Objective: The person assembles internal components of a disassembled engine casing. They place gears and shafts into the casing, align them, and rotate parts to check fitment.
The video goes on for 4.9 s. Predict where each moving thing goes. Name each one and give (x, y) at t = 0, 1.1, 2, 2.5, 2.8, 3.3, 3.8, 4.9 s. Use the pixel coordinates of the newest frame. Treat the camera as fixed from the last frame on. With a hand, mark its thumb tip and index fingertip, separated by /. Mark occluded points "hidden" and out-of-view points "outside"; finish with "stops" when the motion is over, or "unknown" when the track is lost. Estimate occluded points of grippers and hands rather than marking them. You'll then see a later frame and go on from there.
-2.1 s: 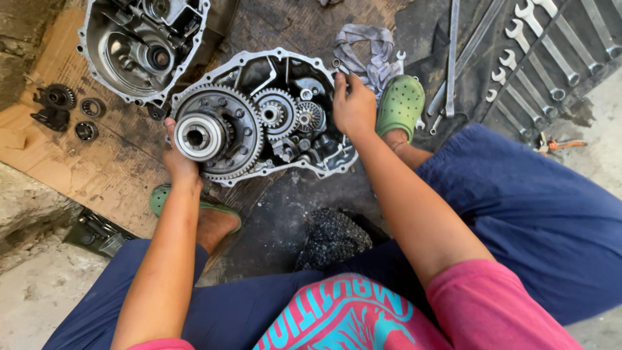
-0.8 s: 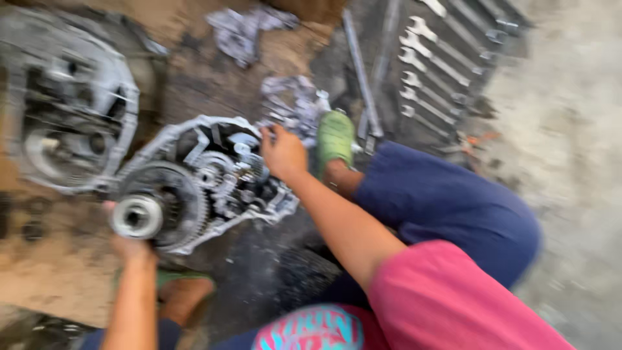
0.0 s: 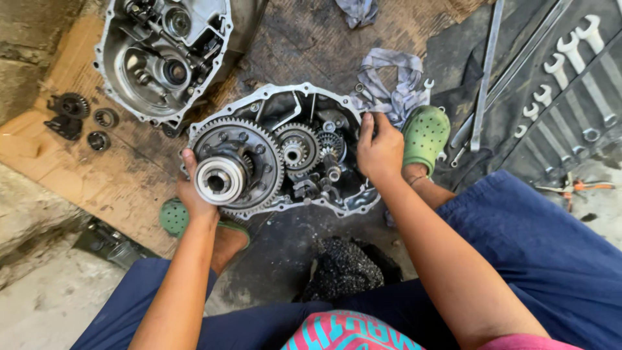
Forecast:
open engine casing half with gears and shafts: (284, 149) (280, 143) (284, 139) (287, 141) (287, 139) (287, 135) stops
left hand: (186, 153)/(201, 154) (183, 146)/(205, 151) (187, 140)/(205, 146) (191, 140)/(202, 149) (195, 137)/(208, 146) (190, 132)/(193, 137) (190, 129)/(197, 140) (244, 160)/(223, 128)
right hand: (367, 114)/(366, 118) (364, 110)/(364, 113) (366, 104)/(368, 108) (368, 105)/(370, 113) (367, 102)/(370, 107) (366, 98)/(369, 103) (367, 97)/(370, 103) (358, 95)/(362, 102)

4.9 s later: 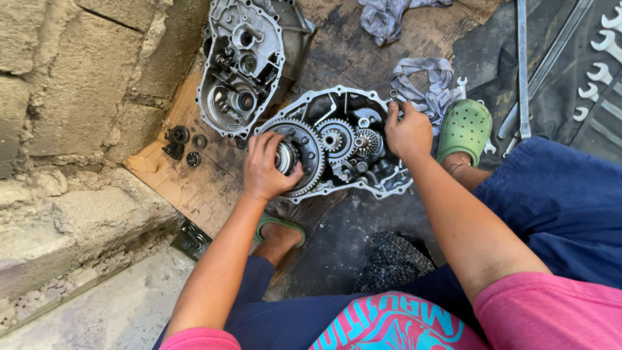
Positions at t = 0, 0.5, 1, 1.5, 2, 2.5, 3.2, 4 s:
large differential gear with bearing: (291, 157) (290, 158) (283, 160) (269, 161) (265, 161) (264, 162) (274, 161) (271, 163)
left hand: (297, 162)/(281, 137) (299, 162)/(283, 137) (255, 163)/(258, 156) (248, 163)/(242, 155) (239, 141)/(241, 144) (246, 142)/(245, 145) (278, 165)/(240, 142) (218, 162)/(238, 151)
right hand: (392, 103)/(397, 110) (393, 103)/(399, 111) (390, 106)/(396, 113) (379, 108)/(388, 119) (373, 110)/(381, 120) (374, 110)/(382, 121) (375, 111)/(384, 121) (379, 111)/(389, 120)

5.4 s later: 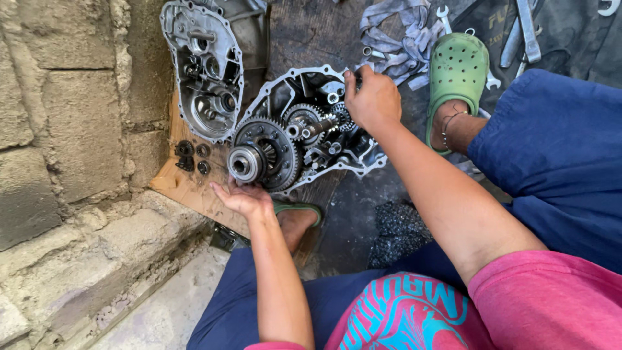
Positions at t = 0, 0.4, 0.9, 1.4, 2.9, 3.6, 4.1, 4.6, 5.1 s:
open engine casing half with gears and shafts: (309, 127) (308, 130) (288, 143) (284, 159) (286, 155) (286, 152) (286, 156) (285, 154) (287, 150)
large differential gear with bearing: (261, 157) (261, 157) (254, 163) (275, 179) (263, 188) (266, 183) (268, 186) (269, 182) (267, 178)
left hand: (210, 184)/(231, 164) (221, 171)/(231, 157) (212, 171)/(226, 160) (247, 182)/(257, 174) (270, 208)/(260, 192) (266, 202)/(266, 185) (273, 206)/(271, 188) (278, 203)/(276, 194) (277, 195)/(275, 189)
right hand: (347, 73)/(361, 81) (346, 75)/(361, 82) (311, 99)/(329, 96) (280, 124)/(297, 113) (279, 131)/(295, 112) (277, 130)/(292, 111) (279, 127)/(293, 109) (279, 126)/(295, 110) (278, 122)/(295, 106)

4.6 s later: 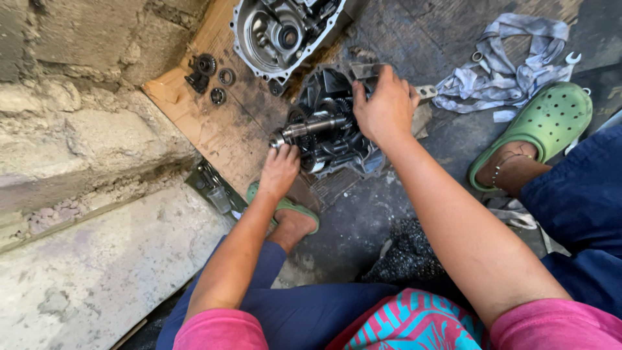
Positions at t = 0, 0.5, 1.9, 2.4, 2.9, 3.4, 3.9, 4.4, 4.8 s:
left hand: (293, 165)/(294, 155) (296, 156)/(296, 149) (289, 155)/(293, 138) (295, 153)/(296, 137) (293, 152)/(294, 134) (296, 152)/(298, 137) (297, 154)/(299, 140) (297, 156)/(301, 143) (296, 149)/(296, 137)
right hand: (356, 86)/(380, 76) (357, 80)/(380, 72) (358, 79)/(379, 67) (358, 80)/(379, 68) (359, 79)/(379, 65) (359, 77)/(379, 64) (359, 78)/(380, 65) (357, 75)/(378, 62) (356, 75)/(377, 60)

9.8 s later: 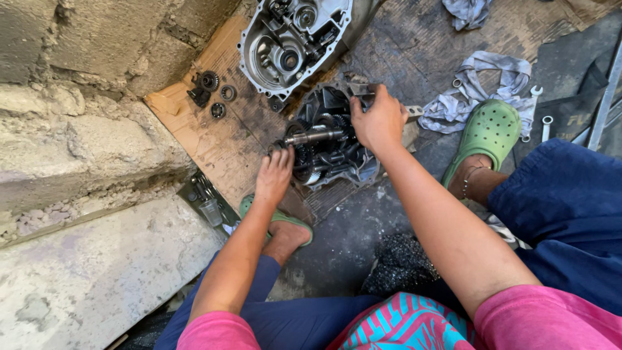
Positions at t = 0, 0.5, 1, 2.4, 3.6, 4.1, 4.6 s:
open engine casing half with gears and shafts: (338, 133) (339, 133) (339, 132) (339, 132) (347, 136) (345, 142) (346, 145)
large differential gear with bearing: (290, 148) (290, 148) (290, 146) (290, 147) (266, 161) stops
left hand: (287, 169)/(290, 149) (294, 174)/(297, 162) (294, 169)/(296, 157) (299, 176)/(299, 168) (214, 183)/(195, 167) (208, 187)/(194, 174) (231, 184)/(219, 172)
right hand: (353, 99)/(370, 90) (352, 98)/(371, 89) (352, 98)/(370, 88) (353, 97)/(372, 86) (388, 90)/(394, 74) (386, 93)/(389, 82) (388, 98)/(392, 89)

